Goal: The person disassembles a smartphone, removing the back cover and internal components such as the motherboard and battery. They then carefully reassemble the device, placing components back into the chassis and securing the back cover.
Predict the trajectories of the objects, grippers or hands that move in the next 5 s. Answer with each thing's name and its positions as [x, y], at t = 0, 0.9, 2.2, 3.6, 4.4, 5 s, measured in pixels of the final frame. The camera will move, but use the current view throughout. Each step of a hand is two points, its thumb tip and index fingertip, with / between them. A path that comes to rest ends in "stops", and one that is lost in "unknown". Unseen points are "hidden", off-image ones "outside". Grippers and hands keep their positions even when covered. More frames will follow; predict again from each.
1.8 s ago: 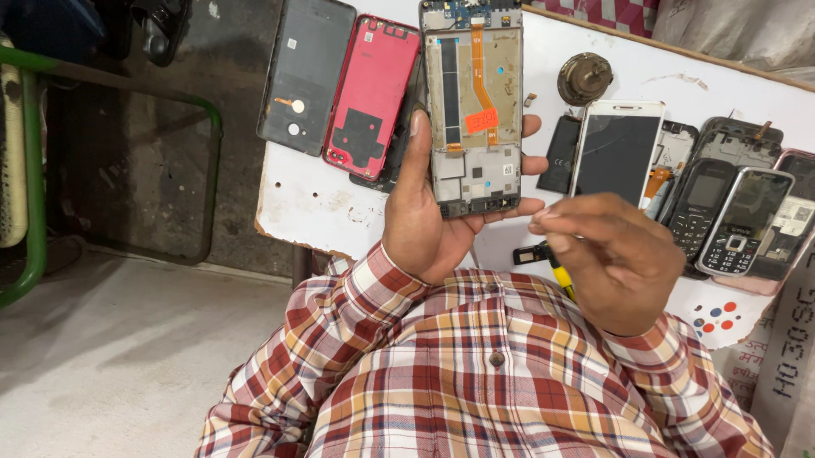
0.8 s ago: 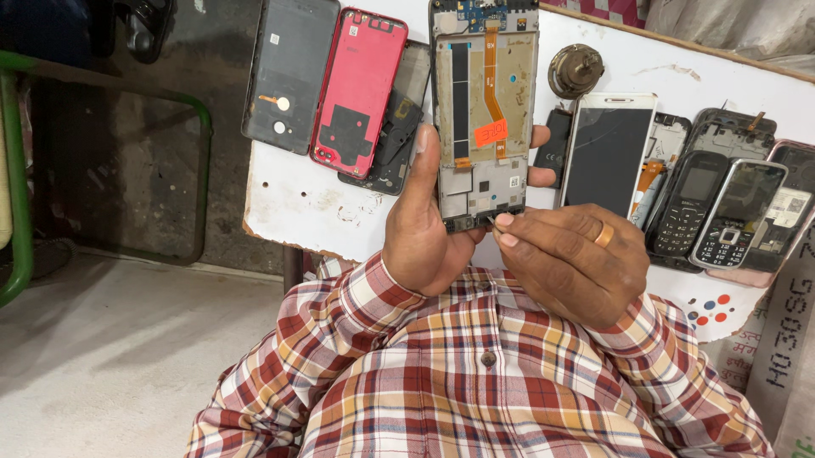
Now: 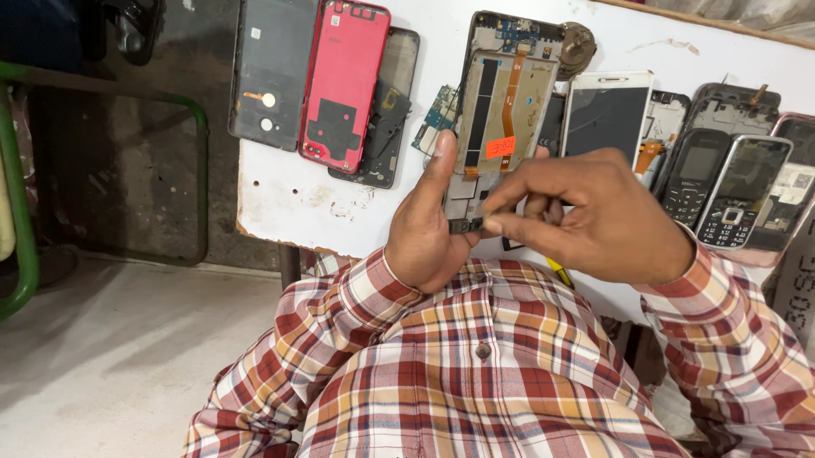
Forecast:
open smartphone chassis with orange sticker: [502, 125] [516, 143] [422, 243] [448, 232] [453, 236] [456, 240]
small thin metal pin: hidden hidden [533, 223] [474, 183] [472, 186] [468, 187]
left hand: [435, 140]/[496, 130] [444, 132]/[532, 151] [317, 227]/[487, 170] [370, 160]/[497, 167] [392, 177]/[480, 171] [411, 187]/[476, 176]
right hand: [497, 228]/[493, 214] [669, 143]/[670, 138] [550, 240]/[571, 212] [487, 192]/[491, 174] [479, 191]/[495, 193] [473, 200]/[487, 202]

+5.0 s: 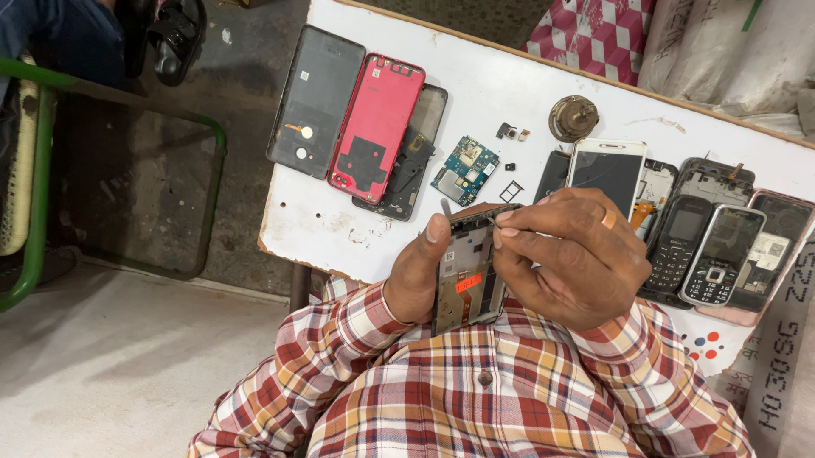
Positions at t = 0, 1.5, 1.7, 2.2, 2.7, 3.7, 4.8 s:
open smartphone chassis with orange sticker: [470, 271] [473, 272] [474, 272] [474, 271] [474, 271] [481, 277] [499, 268]
left hand: [436, 218]/[491, 216] [440, 217]/[493, 214] [440, 217]/[490, 212] [434, 208]/[501, 216] [434, 207]/[489, 212] [452, 211]/[531, 240] [509, 230]/[501, 205]
right hand: [495, 235]/[509, 237] [500, 231]/[526, 243] [501, 233]/[529, 246] [504, 226]/[534, 247] [502, 227]/[531, 246] [524, 237]/[542, 245] [548, 219]/[551, 207]

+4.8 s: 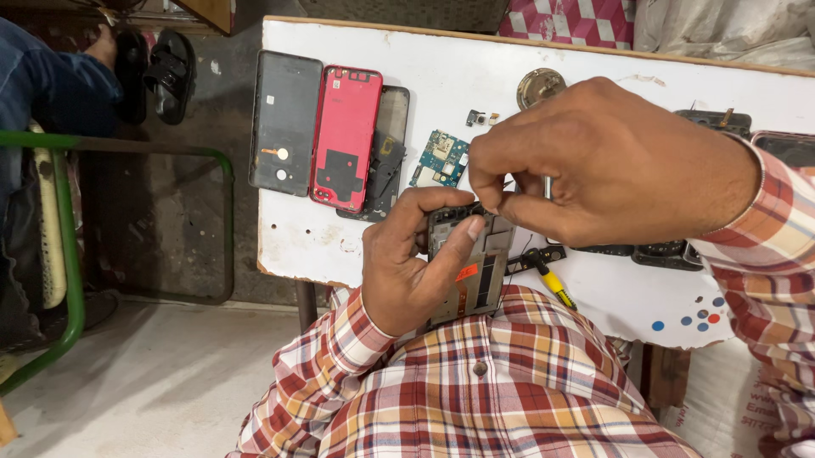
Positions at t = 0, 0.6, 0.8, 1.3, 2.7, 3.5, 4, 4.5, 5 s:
open smartphone chassis with orange sticker: [469, 265] [454, 258] [448, 253] [456, 260] [452, 262] [453, 260] [458, 259] stops
left hand: [473, 226]/[462, 201] [448, 213]/[443, 184] [440, 209]/[435, 180] [451, 220]/[446, 187] [449, 218]/[442, 191] [447, 216]/[441, 188] [455, 220]/[447, 191] [451, 219]/[443, 189] [459, 226]/[455, 205]
right hand: [503, 211]/[504, 199] [579, 148]/[572, 146] [568, 206]/[545, 203] [512, 229]/[515, 213] [475, 197]/[476, 186] [466, 213]/[469, 210] [479, 196]/[473, 189] [472, 198]/[467, 191] [485, 216]/[480, 202]

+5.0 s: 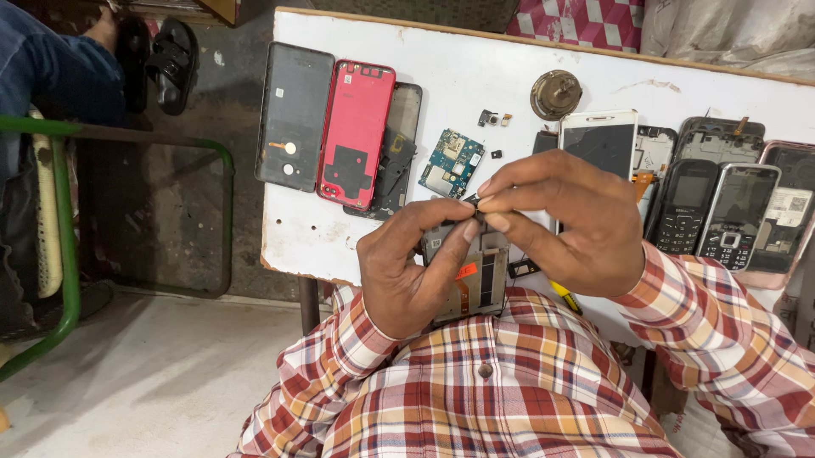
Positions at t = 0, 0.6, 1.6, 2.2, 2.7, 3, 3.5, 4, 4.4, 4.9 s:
left hand: [467, 227]/[464, 206] [465, 234]/[453, 206] [463, 228]/[454, 198] [467, 227]/[455, 194] [469, 231]/[461, 204] [470, 220]/[455, 201] [462, 211]/[448, 197] [450, 217]/[443, 198] [427, 216]/[429, 192] [411, 210]/[428, 190]
right hand: [495, 218]/[489, 203] [505, 209]/[496, 195] [483, 225]/[487, 210] [496, 202]/[483, 197] [481, 229]/[484, 214] [497, 208]/[494, 195] [495, 204]/[490, 191] [495, 202]/[486, 191] [490, 201]/[481, 190] [488, 197]/[479, 186]

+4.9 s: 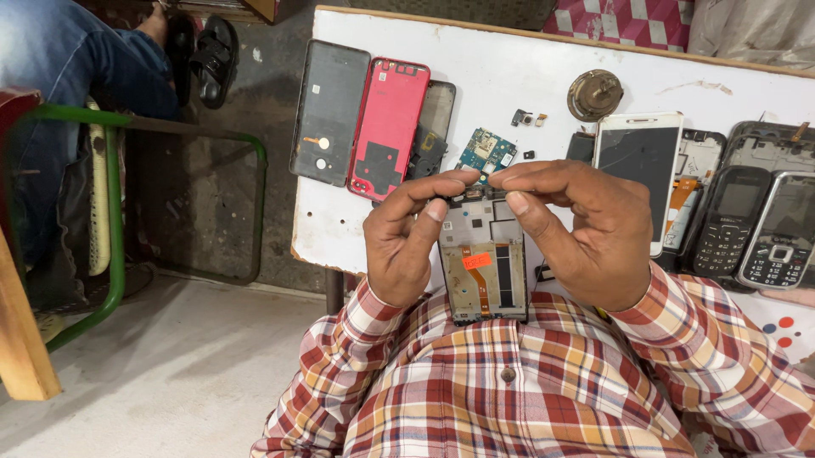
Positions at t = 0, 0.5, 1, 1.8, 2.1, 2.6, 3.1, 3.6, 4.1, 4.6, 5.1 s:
open smartphone chassis with orange sticker: [483, 257] [482, 257] [483, 257] [489, 258] [491, 255] [489, 261] [486, 262] [483, 261] [483, 263] [467, 264] [417, 259]
left hand: [438, 204]/[457, 185] [446, 204]/[454, 185] [464, 208]/[457, 194] [476, 208]/[471, 187] [473, 209]/[471, 184] [467, 215]/[466, 195] [463, 220]/[466, 185] [464, 208]/[471, 186] [479, 233]/[482, 204] [460, 263]/[452, 224] [398, 178]/[465, 159]
right hand: [517, 195]/[509, 183] [519, 191]/[507, 179] [514, 198]/[506, 184] [514, 198]/[508, 187] [515, 201]/[506, 187] [516, 209]/[509, 198] [521, 204]/[512, 193] [518, 201]/[510, 190] [517, 229]/[522, 212] [602, 270]/[591, 251] [519, 279]/[514, 260]

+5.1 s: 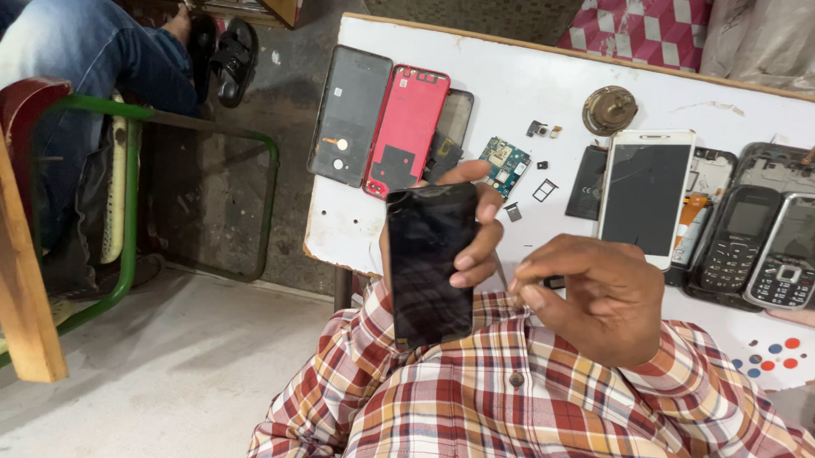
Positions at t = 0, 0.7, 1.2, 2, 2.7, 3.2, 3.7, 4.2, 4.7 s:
open smartphone chassis with orange sticker: [432, 265] [489, 248] [511, 239] [521, 249] [531, 252] [543, 254] stops
left hand: [416, 186]/[481, 170] [481, 176]/[493, 154] [471, 184]/[490, 148] [500, 214]/[496, 186] [507, 208]/[504, 189] [518, 212]/[533, 188] [521, 216]/[525, 168] [518, 208]/[521, 188] [518, 204]/[520, 192]
right hand: [530, 288]/[525, 269] [557, 229]/[551, 220] [554, 220]/[547, 207] [560, 232]/[554, 223] [561, 237]/[552, 226] stops

